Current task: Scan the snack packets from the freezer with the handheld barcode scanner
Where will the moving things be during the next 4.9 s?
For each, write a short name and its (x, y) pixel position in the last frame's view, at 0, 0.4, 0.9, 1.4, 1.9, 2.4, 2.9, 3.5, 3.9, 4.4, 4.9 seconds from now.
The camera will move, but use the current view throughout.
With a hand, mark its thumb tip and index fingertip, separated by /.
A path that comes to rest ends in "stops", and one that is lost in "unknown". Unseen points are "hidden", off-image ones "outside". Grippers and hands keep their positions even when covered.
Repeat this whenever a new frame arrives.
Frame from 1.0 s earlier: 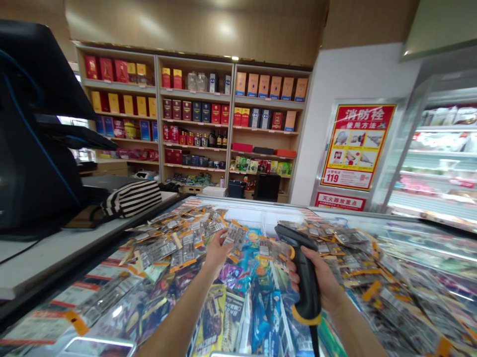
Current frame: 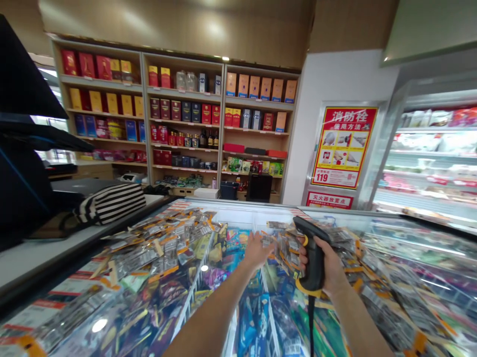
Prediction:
black and orange barcode scanner: (313, 256) (292, 267) (267, 284) (264, 298) (283, 278) (323, 262) (318, 263) (278, 292) (272, 298) (324, 270) (331, 274)
clear snack packet with orange edges: hidden (171, 243) (192, 251) (195, 242) (207, 240) (266, 241) (265, 245) hidden hidden hidden hidden
clear snack packet with orange edges: hidden hidden hidden hidden hidden hidden (211, 236) (205, 242) (205, 238) (239, 233) (274, 237)
left hand: (273, 245)/(261, 233) (175, 248)/(172, 239) (192, 262)/(186, 244) (189, 252)/(187, 232) (203, 251)/(202, 229) (264, 242)/(262, 229) (213, 245)/(205, 232) (197, 250)/(197, 234) (199, 248)/(197, 230) (236, 242)/(234, 226) (275, 241)/(271, 233)
right hand: (312, 239)/(304, 242) (287, 247)/(281, 252) (262, 258)/(254, 267) (255, 268)/(246, 279) (276, 254)/(270, 262) (319, 244)/(315, 248) (315, 244)/(310, 250) (269, 262)/(261, 274) (262, 267)/(254, 280) (318, 249)/(313, 254) (327, 252)/(321, 257)

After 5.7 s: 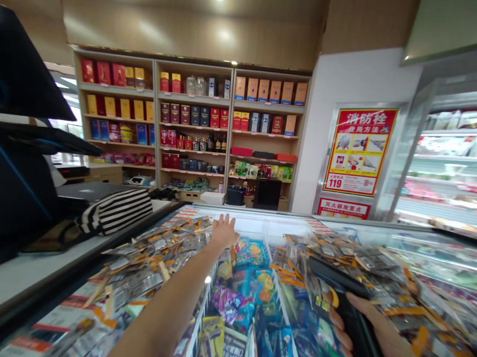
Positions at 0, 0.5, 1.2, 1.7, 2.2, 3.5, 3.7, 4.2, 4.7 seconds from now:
black and orange barcode scanner: (353, 315) (350, 316) (349, 339) (319, 356) (352, 338) (348, 340) (320, 352) (318, 356) (338, 343)
clear snack packet with orange edges: hidden (216, 231) (224, 230) (236, 274) (251, 270) (276, 271) hidden hidden hidden
clear snack packet with orange edges: hidden hidden hidden hidden hidden (198, 272) (202, 270) (224, 262) (243, 268)
left hand: (237, 235)/(235, 220) (219, 245)/(211, 238) (222, 234)/(218, 231) (235, 270)/(239, 267) (247, 271)/(252, 260) (209, 270)/(194, 259) (207, 268)/(195, 262) (223, 272)/(220, 272) (237, 274)/(234, 273)
right hand: (343, 296)/(333, 304) (342, 298)/(332, 308) (333, 303)/(320, 306) (305, 305)/(294, 322) (339, 298)/(328, 306) (332, 298)/(325, 310) (305, 303)/(296, 319) (303, 303)/(293, 320) (325, 297)/(314, 310)

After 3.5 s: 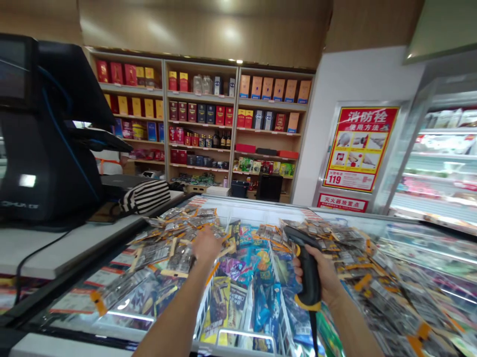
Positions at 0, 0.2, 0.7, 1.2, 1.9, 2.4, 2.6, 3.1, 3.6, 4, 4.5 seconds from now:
black and orange barcode scanner: (309, 269) (290, 274) (288, 273) (301, 268) (303, 271) (304, 274) (296, 275) (275, 274) (279, 274) (330, 266) (314, 270)
clear snack packet with orange edges: (214, 232) (216, 233) (231, 229) (244, 232) (263, 234) (260, 232) (260, 232) hidden hidden hidden hidden
clear snack packet with orange edges: hidden hidden hidden hidden hidden (221, 243) (224, 241) (232, 240) (234, 239) (260, 252) hidden
left hand: (220, 237)/(208, 230) (217, 236)/(208, 233) (229, 239)/(227, 240) (240, 240)/(238, 241) (274, 250)/(269, 247) (222, 245)/(212, 240) (224, 240)/(217, 236) (229, 240)/(227, 240) (231, 238)/(229, 237) (256, 248)/(252, 244) (230, 246)/(225, 239)
right hand: (302, 247)/(297, 254) (284, 250)/(277, 259) (282, 248)/(275, 257) (296, 245)/(289, 253) unknown

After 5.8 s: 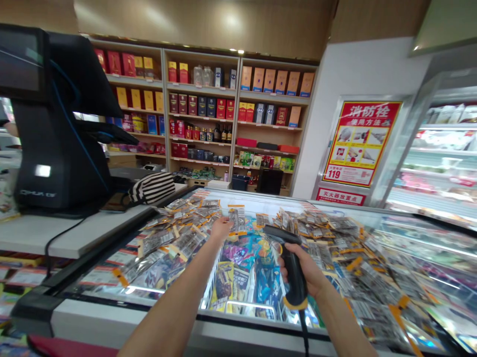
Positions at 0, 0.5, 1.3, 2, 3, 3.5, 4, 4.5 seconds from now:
black and orange barcode scanner: (293, 267) (328, 257) (284, 257) (273, 274) (327, 259) (317, 257) (294, 255) (277, 268)
clear snack packet with orange edges: hidden hidden (183, 233) hidden (259, 238) hidden hidden hidden
clear snack packet with orange edges: hidden hidden hidden hidden hidden hidden (164, 238) (213, 224)
right hand: (286, 244)/(280, 252) (324, 238)/(318, 243) (279, 237)/(274, 245) (266, 249)/(260, 260) (322, 239)/(317, 247) (312, 237)/(307, 243) (289, 235)/(284, 242) (271, 244)/(266, 256)

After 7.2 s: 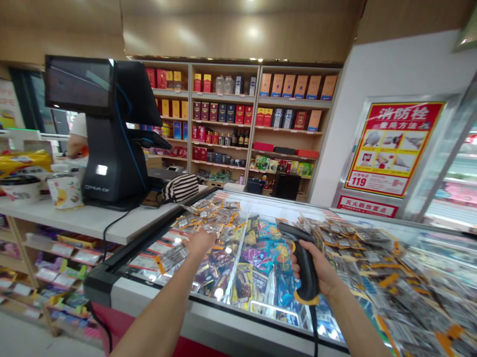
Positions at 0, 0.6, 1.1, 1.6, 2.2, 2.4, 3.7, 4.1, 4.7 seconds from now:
black and orange barcode scanner: (305, 264) (301, 279) (339, 268) (386, 276) (324, 268) (310, 273) (391, 274) (348, 263) (300, 271)
clear snack packet with orange edges: (209, 231) (233, 226) (261, 226) (302, 235) hidden hidden hidden hidden hidden
left hand: (216, 233)/(206, 232) (230, 212)/(228, 210) (251, 212)/(250, 211) (315, 242)/(311, 239) (238, 240)/(234, 239) (241, 237)/(238, 236) unknown
right hand: (299, 242)/(294, 251) (293, 254)/(287, 264) (331, 246)/(326, 254) (378, 255)/(371, 257) (317, 246)/(311, 256) (303, 249)/(297, 259) (384, 253)/(377, 256) (342, 243)/(337, 250) (293, 247)/(288, 258)

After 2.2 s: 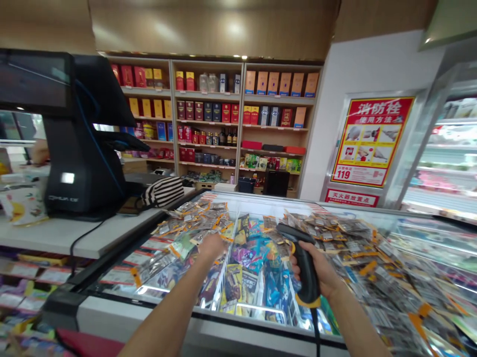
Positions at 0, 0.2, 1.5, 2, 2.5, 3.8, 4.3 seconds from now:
black and orange barcode scanner: (306, 265) (292, 271) (368, 264) (328, 257) (283, 269) (354, 260) (339, 260)
right hand: (298, 243)/(293, 253) (285, 247)/(280, 258) (361, 244)/(355, 248) (322, 238)/(318, 246) (276, 246)/(271, 257) (345, 240)/(341, 248) (332, 239)/(326, 245)

